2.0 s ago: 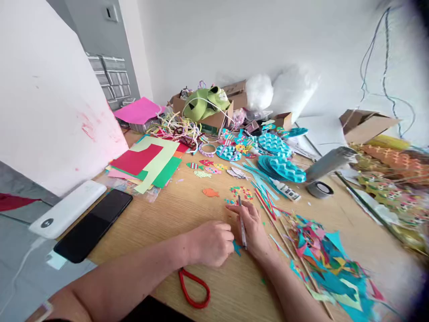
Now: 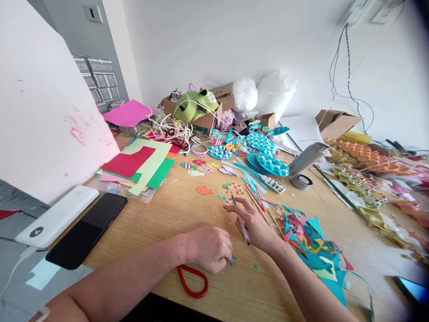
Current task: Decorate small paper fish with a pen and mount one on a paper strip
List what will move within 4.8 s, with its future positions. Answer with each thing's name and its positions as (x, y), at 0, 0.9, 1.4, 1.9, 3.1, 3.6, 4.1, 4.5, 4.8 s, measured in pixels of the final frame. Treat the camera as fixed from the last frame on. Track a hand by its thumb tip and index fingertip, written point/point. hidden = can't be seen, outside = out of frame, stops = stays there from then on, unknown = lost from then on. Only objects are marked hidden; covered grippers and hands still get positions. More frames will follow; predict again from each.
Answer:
blue paper fish: (232, 259) (233, 260) (232, 260) (233, 260) (229, 252) (226, 225) (226, 222) stops
clear pen with black tip: (241, 221) (254, 238) (296, 276) (319, 305) (297, 266) (271, 216) stops
left hand: (224, 258)/(227, 265) (223, 257)/(229, 264) (222, 256)/(228, 266) (222, 255)/(226, 265) (223, 247)/(233, 250) (225, 231)/(224, 230) (217, 223)/(223, 225) stops
right hand: (243, 220)/(225, 211) (250, 230)/(231, 219) (287, 262)/(264, 251) (301, 276)/(282, 273) (282, 247)/(269, 242) (263, 208)/(256, 204) (266, 210)/(258, 203) stops

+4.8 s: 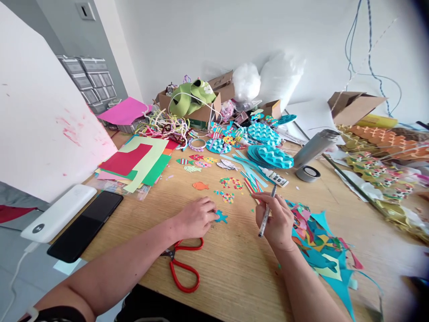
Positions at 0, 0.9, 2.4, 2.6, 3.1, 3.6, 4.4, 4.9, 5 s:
blue paper fish: (221, 216) (220, 210) (222, 212) (221, 212) (220, 210) (220, 211) (222, 208) stops
clear pen with black tip: (267, 211) (239, 223) (288, 202) (290, 199) (243, 204) (244, 203) (247, 205) stops
red-handled scissors: (176, 259) (176, 259) (277, 197) stops
left hand: (210, 219)/(219, 220) (209, 219)/(219, 217) (206, 213)/(220, 217) (210, 216)/(220, 218) (212, 217)/(219, 219) (213, 219)/(218, 220) (212, 223)/(222, 216) (219, 223)/(225, 211) (220, 224)/(224, 212)
right hand: (263, 204)/(253, 198) (232, 215)/(222, 213) (284, 201)/(282, 200) (278, 195)/(280, 192) (233, 198)/(225, 203) (225, 200)/(229, 205) (229, 200)/(233, 207) stops

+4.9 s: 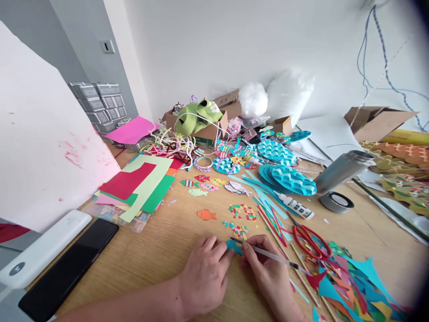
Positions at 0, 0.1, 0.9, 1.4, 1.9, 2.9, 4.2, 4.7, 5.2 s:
right hand: (241, 241)/(245, 247) (243, 240)/(246, 246) (244, 241)/(247, 248) (245, 240)/(248, 249) (244, 239)/(249, 249) (242, 239)/(248, 250) (243, 239)/(249, 250) (243, 238)/(248, 250) (253, 241)/(254, 250)

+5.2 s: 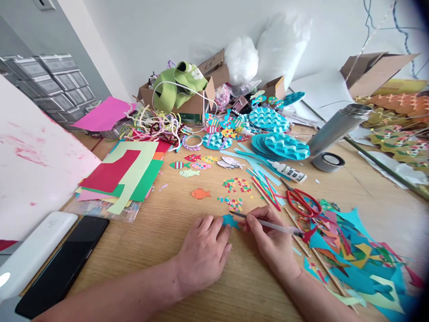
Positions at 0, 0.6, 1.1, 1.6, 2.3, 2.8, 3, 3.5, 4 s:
clear pen with black tip: (265, 224) (264, 223) (257, 218) (259, 220) (258, 222) (259, 220) (257, 219) stops
left hand: (231, 246)/(231, 228) (231, 245)/(232, 232) (230, 242)/(234, 233) (228, 240)/(235, 233) (235, 249)/(230, 231) (232, 248)/(232, 234) (231, 249)/(231, 234) (230, 248)/(228, 237) (230, 246)/(226, 239)
right hand: (248, 213)/(250, 221) (244, 214)/(248, 223) (239, 216)/(244, 222) (243, 215)/(247, 222) (242, 217)/(243, 223) (242, 216)/(245, 221) (239, 216)/(245, 222) stops

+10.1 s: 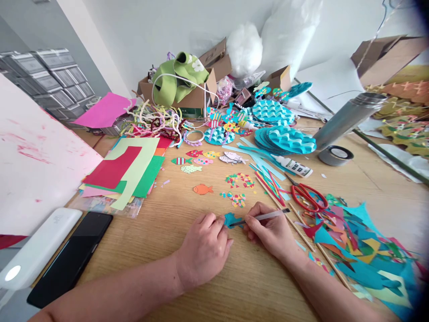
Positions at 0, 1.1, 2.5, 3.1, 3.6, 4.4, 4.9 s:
left hand: (231, 240)/(228, 235) (233, 241)/(228, 236) (235, 245)/(233, 229) stops
right hand: (242, 215)/(250, 224) (246, 207)/(252, 216) (243, 208)/(250, 216) (244, 208)/(251, 216) (243, 209)/(251, 217) stops

